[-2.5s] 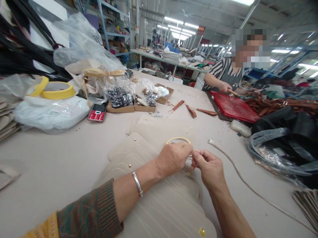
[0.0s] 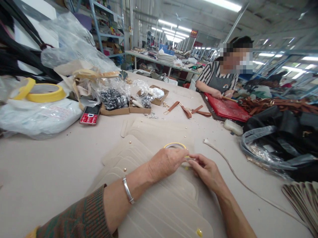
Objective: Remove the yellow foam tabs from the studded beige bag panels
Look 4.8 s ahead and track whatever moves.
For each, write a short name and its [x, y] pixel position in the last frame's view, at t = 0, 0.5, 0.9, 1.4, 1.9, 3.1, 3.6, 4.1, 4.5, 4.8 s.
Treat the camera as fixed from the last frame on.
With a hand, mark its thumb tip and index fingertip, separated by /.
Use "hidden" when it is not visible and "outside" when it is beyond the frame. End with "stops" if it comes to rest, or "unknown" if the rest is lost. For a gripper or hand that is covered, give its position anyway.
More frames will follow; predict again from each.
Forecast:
thin yellow tape roll: [175, 150] [174, 151] [174, 151] [174, 146] [168, 147] [167, 147] [163, 135] [164, 142] [171, 146] [172, 145]
left hand: [185, 161]/[189, 155] [185, 161]/[189, 151] [184, 161]/[186, 159] [182, 158]/[183, 161] [176, 157]/[177, 159] [175, 155]/[177, 157] [171, 144]/[172, 144] [173, 150]/[174, 153] [179, 153]/[186, 141] [179, 156]/[185, 145]
right hand: [190, 162]/[187, 160] [191, 161]/[186, 157] [190, 161]/[186, 162] [187, 156]/[187, 162] [190, 149]/[190, 152] [186, 148]/[185, 150] [195, 148]/[188, 142] [195, 148]/[189, 142] [186, 153]/[181, 149] [185, 154]/[182, 155]

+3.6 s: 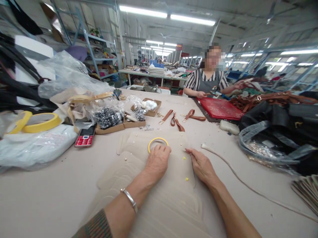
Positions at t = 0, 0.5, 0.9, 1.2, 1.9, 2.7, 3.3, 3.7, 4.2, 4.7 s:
thin yellow tape roll: [158, 146] [160, 154] [167, 157] [167, 156] [166, 153] [166, 157] stops
left hand: [167, 154]/[169, 154] [169, 161]/[172, 163] [176, 163]/[181, 150] [176, 166]/[181, 154] [177, 161]/[178, 167] [177, 168]/[178, 170] [175, 168]/[177, 170] [174, 165]/[176, 167] [177, 164]/[181, 153] [176, 161]/[177, 164]
right hand: [193, 155]/[185, 149] [192, 155]/[186, 150] [182, 162]/[177, 159] [182, 164]/[178, 165] [182, 159]/[182, 164] [185, 160]/[186, 163] [185, 159]/[186, 162] [187, 173]/[188, 180] [182, 163]/[178, 161] [181, 161]/[181, 163]

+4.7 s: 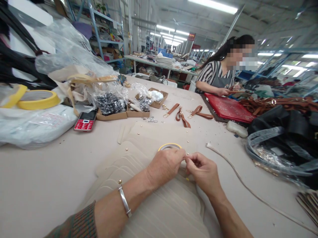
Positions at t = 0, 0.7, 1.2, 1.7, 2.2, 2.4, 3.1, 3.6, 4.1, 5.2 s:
thin yellow tape roll: [170, 152] [169, 152] [167, 151] [160, 140] [160, 146] [160, 149] [170, 150] stops
left hand: [181, 159]/[181, 161] [178, 163]/[180, 164] [177, 160]/[178, 162] [168, 148]/[170, 150] [169, 154]/[171, 156] [170, 158]/[171, 160] [178, 160]/[183, 151] [181, 160]/[181, 162] [177, 165]/[178, 166] [180, 162]/[184, 160]
right hand: [187, 159]/[185, 161] [187, 152]/[188, 157] [190, 153]/[189, 157] [195, 151]/[190, 147] [189, 157]/[188, 151] [189, 156]/[189, 151] [185, 159]/[180, 160] [185, 154]/[187, 159] [188, 155]/[190, 160] [187, 153]/[185, 156]

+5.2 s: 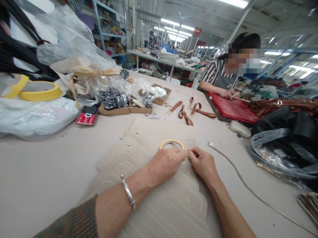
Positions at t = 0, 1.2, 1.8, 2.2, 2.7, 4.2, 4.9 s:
thin yellow tape roll: [172, 148] [174, 149] [174, 153] [174, 154] [174, 154] [172, 142] [179, 148]
left hand: [183, 160]/[186, 158] [186, 161]/[185, 162] [182, 168]/[183, 169] [182, 169]/[184, 170] [181, 168]/[184, 170] [179, 151]/[182, 150] [188, 160]/[193, 153]
right hand: [190, 151]/[187, 153] [188, 157]/[189, 162] [191, 168]/[192, 171] [189, 171]/[191, 177] [193, 172]/[193, 178] [201, 157]/[197, 147] [194, 160]/[190, 162]

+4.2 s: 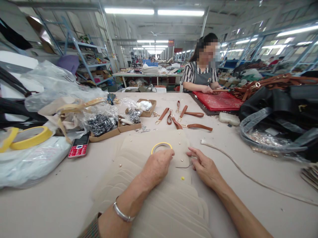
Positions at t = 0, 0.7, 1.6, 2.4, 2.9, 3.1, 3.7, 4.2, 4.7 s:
thin yellow tape roll: [162, 151] [169, 156] [162, 154] [162, 155] [162, 152] [162, 154] [166, 154] [164, 153] [163, 154]
left hand: [170, 158]/[173, 157] [179, 165]/[182, 157] [171, 162]/[174, 163] [170, 163]/[174, 164] [172, 159]/[174, 160] [174, 159]/[178, 149] [176, 161]/[178, 159] [174, 162]/[177, 162] [171, 163]/[174, 164]
right hand: [193, 159]/[188, 149] [184, 164]/[180, 167] [184, 159]/[186, 162] [185, 161]/[186, 163] [180, 163]/[181, 167] [182, 163]/[182, 168] [182, 161]/[179, 164] [182, 151]/[186, 154] [180, 150]/[182, 155]

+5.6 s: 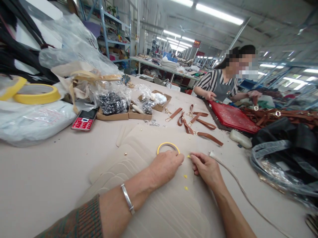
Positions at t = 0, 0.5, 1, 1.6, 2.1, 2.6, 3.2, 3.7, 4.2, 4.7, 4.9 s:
thin yellow tape roll: [168, 151] [168, 150] [168, 143] [173, 151] [172, 151] [173, 150] [170, 153] [169, 153] [171, 153] [175, 153] [175, 153]
left hand: [179, 162]/[179, 164] [180, 159]/[180, 160] [174, 152]/[180, 150] [183, 161]/[190, 151] [182, 162]/[186, 155] [186, 162]/[185, 165] [177, 164]/[180, 165] [178, 165]/[181, 165] [184, 164]/[183, 165] [186, 162]/[195, 150] [186, 163]/[192, 149]
right hand: [192, 155]/[191, 156] [191, 160]/[189, 158] [196, 156]/[195, 151] [189, 159]/[184, 156] [189, 162]/[185, 165] [189, 157]/[190, 161] [190, 166]/[192, 169] [186, 169]/[189, 170] [188, 168]/[189, 175] [192, 166]/[189, 168] [192, 162]/[188, 158]

